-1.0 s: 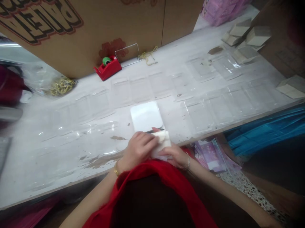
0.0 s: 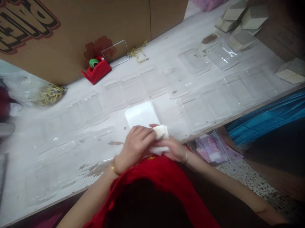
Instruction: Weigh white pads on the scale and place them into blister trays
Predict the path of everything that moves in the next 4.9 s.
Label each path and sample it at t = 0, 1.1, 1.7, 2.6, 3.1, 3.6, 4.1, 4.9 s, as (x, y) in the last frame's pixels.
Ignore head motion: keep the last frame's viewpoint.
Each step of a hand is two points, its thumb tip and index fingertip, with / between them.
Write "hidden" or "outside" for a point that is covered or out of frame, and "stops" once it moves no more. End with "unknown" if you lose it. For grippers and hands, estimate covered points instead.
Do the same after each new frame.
stack of white pads: (160, 137) (175, 133) (179, 132) (172, 135) (172, 135) (170, 140) (172, 139) (155, 143)
small bunch of white pads: hidden (143, 119) (140, 118) (143, 120) (142, 119) (141, 119) (142, 119) (101, 149)
left hand: (156, 141)/(157, 138) (139, 114)/(141, 111) (122, 111)/(122, 109) (139, 116)/(139, 118) (138, 116)/(138, 119) (119, 108)/(121, 107) (137, 118)/(136, 111) (98, 151)/(97, 150)
right hand: (155, 143)/(150, 126) (171, 136)/(165, 118) (177, 132)/(170, 117) (168, 137)/(160, 123) (170, 129)/(163, 123) (173, 140)/(161, 127) (170, 141)/(160, 128) (152, 148)/(143, 134)

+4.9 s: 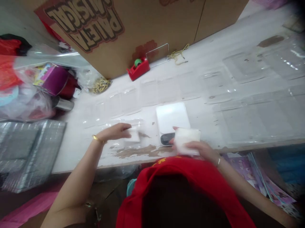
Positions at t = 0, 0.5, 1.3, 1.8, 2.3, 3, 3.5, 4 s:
stack of white pads: (187, 141) (181, 140) (176, 143) (183, 139) (190, 134) (199, 134) (216, 134) (215, 135)
left hand: (130, 135)/(129, 135) (147, 123)/(150, 117) (170, 142)/(172, 129) (178, 144)/(183, 135) (189, 148)/(189, 131) (172, 111)/(174, 112) (161, 106)/(161, 103) (156, 109)/(157, 108)
right hand: (185, 145)/(174, 130) (179, 145)/(168, 131) (174, 152)/(166, 144) unknown

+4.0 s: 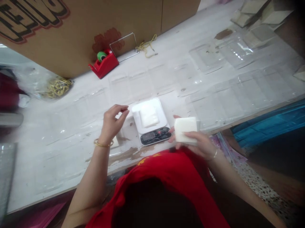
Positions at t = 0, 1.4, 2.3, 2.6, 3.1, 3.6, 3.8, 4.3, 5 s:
stack of white pads: (186, 130) (167, 134) (192, 131) (191, 132) (189, 132) (183, 136) (184, 136) (166, 136) (154, 140)
small bunch of white pads: (149, 117) (149, 117) (149, 117) (149, 117) (151, 116) (150, 126) (122, 132) (85, 151) (85, 151)
left hand: (128, 112)/(129, 110) (162, 128)/(165, 129) (131, 106)/(132, 106) (132, 108)/(134, 108) (144, 112)/(145, 108) (146, 121)/(145, 123) (118, 134)/(116, 133) (81, 150)/(80, 145) (141, 143)/(146, 138)
right hand: (183, 133)/(173, 123) (163, 137)/(159, 136) (193, 135)/(183, 117) (191, 133)/(182, 117) (187, 134)/(177, 118) (182, 140)/(173, 124) (176, 142)/(168, 126) (151, 152)/(145, 140) (143, 154)/(137, 153)

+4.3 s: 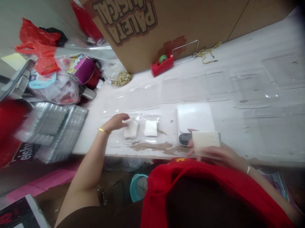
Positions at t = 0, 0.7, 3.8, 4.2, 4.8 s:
stack of white pads: (206, 143) (194, 141) (194, 115) stops
thick stack of white pads: hidden hidden hidden outside (227, 148)
left hand: (130, 125)/(129, 122) (192, 135)/(200, 130) unknown
right hand: (201, 146)/(191, 135) (193, 145)/(185, 142) unknown

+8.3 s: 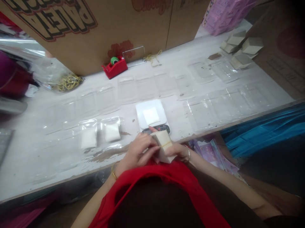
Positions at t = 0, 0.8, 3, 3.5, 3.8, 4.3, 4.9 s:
thick stack of white pads: (163, 146) hidden hidden (137, 171) (141, 164) (150, 150) (159, 134)
grey cardboard square: (160, 148) hidden (87, 188) hidden hidden hidden hidden
left hand: (156, 148)/(155, 151) (85, 162)/(85, 165) (59, 212)/(82, 164) (102, 209)/(95, 201) (121, 170)/(119, 158) (136, 148)/(141, 141) (147, 129)/(151, 128)

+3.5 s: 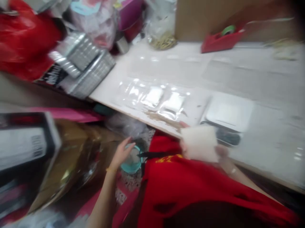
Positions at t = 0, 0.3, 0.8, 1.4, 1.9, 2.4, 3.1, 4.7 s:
thick stack of white pads: (199, 143) (208, 141) (225, 137) (253, 130) (264, 129) (279, 129) (287, 136) (266, 151)
small bunch of white pads: hidden hidden hidden hidden hidden hidden (272, 106) (247, 103)
left hand: (136, 144)/(133, 137) (191, 130)/(200, 118) (212, 124)/(228, 121) (240, 116)/(251, 117) (258, 115)/(262, 118) (270, 117)/(283, 116) (265, 96)/(260, 95) (249, 158)/outside
right hand: (212, 145)/(180, 137) (225, 147)/(184, 129) (232, 145)/(202, 131) (264, 137)/(228, 123) (283, 139)/(236, 123) unknown

